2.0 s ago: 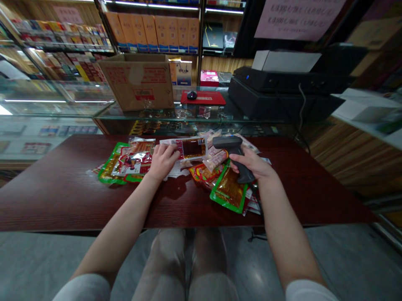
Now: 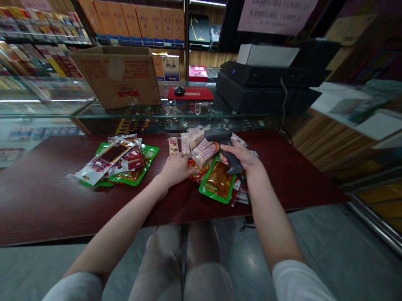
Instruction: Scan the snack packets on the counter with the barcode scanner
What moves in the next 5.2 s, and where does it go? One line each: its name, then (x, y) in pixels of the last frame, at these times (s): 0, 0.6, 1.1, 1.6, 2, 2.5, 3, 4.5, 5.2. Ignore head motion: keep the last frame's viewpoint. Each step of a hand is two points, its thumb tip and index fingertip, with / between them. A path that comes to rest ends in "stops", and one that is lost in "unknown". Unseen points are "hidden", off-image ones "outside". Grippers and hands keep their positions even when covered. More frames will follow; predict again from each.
black barcode scanner: (226, 145) (233, 149) (222, 146) (217, 148) (216, 149) (219, 147) (220, 147) (224, 144) (217, 149)
small red-edged snack packet: (192, 168) (180, 155) (168, 134) (170, 137) (172, 140) (110, 132) (104, 158) (100, 159) (100, 159)
small orange snack packet: (200, 173) (200, 173) (200, 173) (200, 173) (200, 173) (200, 173) (200, 173) (172, 134) (171, 139)
left hand: (197, 169)/(188, 163) (177, 151)/(177, 146) (162, 146)/(161, 132) (157, 134)/(169, 131) (160, 133)/(172, 131) (104, 138)/(102, 129) (140, 156)/(134, 145) (164, 135)/(161, 130) (166, 144)/(162, 137)
right hand: (219, 147)/(220, 146) (227, 143)/(225, 142) (216, 149)/(216, 145) (212, 153)/(210, 149) (211, 154)/(210, 152) (214, 151)/(213, 148) (216, 149)/(214, 148) (219, 147)/(217, 145) (211, 154)/(213, 153)

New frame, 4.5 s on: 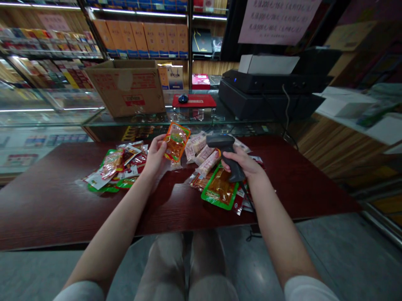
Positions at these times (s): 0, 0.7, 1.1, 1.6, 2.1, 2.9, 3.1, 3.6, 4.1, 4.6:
black barcode scanner: (227, 150) (221, 155) (224, 153) (225, 153) (238, 157) (246, 151) (234, 151) (211, 149) (204, 155) (201, 159)
small orange snack packet: (177, 141) (176, 145) (146, 147) (134, 158) (128, 159) stops
green-edged snack pouch: (220, 187) (220, 187) (220, 187) (220, 187) (220, 187) (196, 152) (177, 139) (162, 135) (145, 141) (156, 142)
left hand: (168, 142)/(166, 137) (171, 150)/(167, 143) (137, 146)/(136, 140) (146, 163)/(143, 154) (204, 175)/(197, 175) (189, 159)/(186, 150) (176, 147)/(170, 141) (164, 145)/(162, 139) (159, 145)/(165, 138) (163, 145)/(172, 141)
right hand: (222, 153)/(221, 151) (215, 160)/(216, 158) (219, 156)/(220, 155) (219, 155)/(219, 155) (229, 150)/(229, 149) (239, 147)/(239, 147) (228, 149)/(227, 148) (204, 146)/(206, 147) (200, 157)/(201, 157) (197, 163)/(196, 163)

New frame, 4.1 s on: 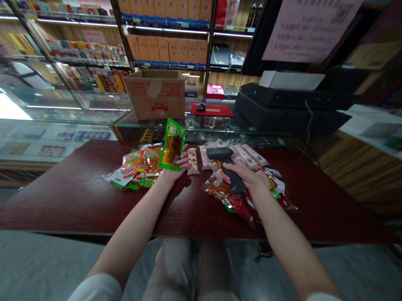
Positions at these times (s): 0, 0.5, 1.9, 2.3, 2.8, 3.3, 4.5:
black barcode scanner: (226, 163) (224, 167) (253, 164) (260, 174) (254, 171) (225, 175) (223, 181)
green-edged snack pouch: (172, 145) (180, 146) (146, 165) stops
red and clear spicy stick packet: (230, 197) (230, 197) (230, 197) (236, 197) (188, 142) (180, 138) (177, 148)
left hand: (182, 149)/(188, 143) (184, 150)/(193, 146) (219, 186)/(219, 174) (222, 199)/(228, 188) (182, 149)/(187, 151) (180, 151)/(181, 148) (172, 148)/(173, 152)
right hand: (222, 164)/(221, 165) (220, 170)/(217, 170) (246, 154)/(247, 154) (253, 164)/(252, 163) (250, 168)/(250, 166) (222, 174)/(220, 171) (219, 182)/(215, 179)

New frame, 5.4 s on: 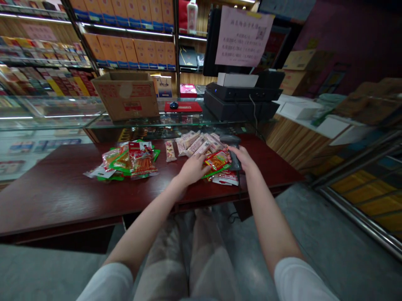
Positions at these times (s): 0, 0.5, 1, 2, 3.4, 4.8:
black barcode scanner: (232, 150) (237, 154) (230, 154) (195, 154) (223, 154) (224, 154)
small red-edged snack packet: (218, 160) (216, 160) (162, 147) (159, 145) (127, 156) (126, 159)
small red-edged snack packet: hidden hidden (205, 159) (205, 159) (205, 159) (178, 146)
left hand: (211, 166)/(209, 158) (214, 172)/(203, 159) (163, 153)/(160, 153) (159, 147)/(154, 145) (148, 160)/(146, 154) (179, 152)/(178, 144)
right hand: (226, 147)/(226, 148) (231, 150)/(230, 152) (224, 152)/(223, 153) (189, 155)/(189, 155) (219, 151)/(217, 151) (220, 152)/(219, 153)

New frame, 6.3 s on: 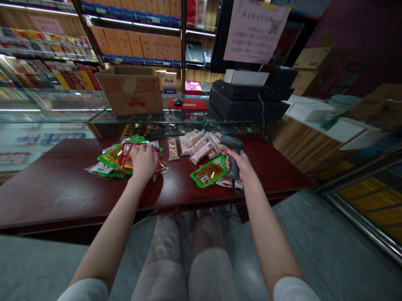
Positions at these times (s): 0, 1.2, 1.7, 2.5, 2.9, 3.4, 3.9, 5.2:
black barcode scanner: (232, 153) (197, 154) (191, 160) (242, 156) (244, 154) (248, 156) (212, 154) (207, 149)
small red-edged snack packet: (138, 153) (127, 153) (127, 153) (127, 153) (127, 153) (127, 153) (127, 153) hidden
green-edged snack pouch: (210, 172) (158, 134) (148, 139) (145, 149) stops
red and clear spicy stick packet: hidden (228, 166) (228, 166) (228, 166) (228, 166) (218, 148) (173, 131) (131, 144)
left hand: (156, 153)/(156, 150) (158, 140)/(154, 137) (150, 144)/(145, 140) (160, 154)/(155, 150) (209, 169)/(207, 162) (215, 163)/(210, 156) (174, 145)/(170, 141) (128, 150)/(118, 139)
right hand: (227, 150)/(227, 151) (191, 154)/(192, 154) (184, 159)/(186, 160) (236, 153)/(235, 156) (238, 152)/(238, 155) (242, 154)/(241, 156) (206, 152)/(207, 152) (202, 147)/(206, 148)

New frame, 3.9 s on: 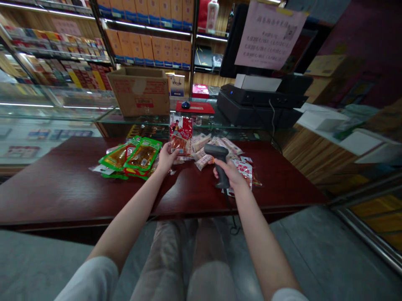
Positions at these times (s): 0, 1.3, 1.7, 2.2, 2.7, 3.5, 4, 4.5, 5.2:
black barcode scanner: (219, 161) (214, 156) (212, 154) (214, 155) (210, 158) (212, 157) (218, 155) (226, 154) (219, 156)
red and clear spicy stick packet: (181, 135) (137, 148) (133, 146) stops
wrapped nougat bar: (178, 153) (178, 153) (178, 153) (178, 148) (178, 146) (172, 145) (132, 140) (130, 146) (130, 146)
left hand: (180, 149)/(176, 144) (133, 152)/(124, 140) (162, 162)/(159, 155) (181, 155)/(179, 148) (173, 151)/(181, 146) (165, 147)/(172, 144) (142, 147)/(134, 137) (199, 146)/(196, 143) (179, 149)/(176, 148)
right hand: (213, 159)/(214, 159) (209, 154)/(213, 154) (208, 151)/(209, 154) (210, 153)/(212, 154) (206, 158)/(205, 156) (209, 155)/(209, 157) (214, 152)/(216, 155) (222, 152)/(223, 153) (217, 154)/(217, 156)

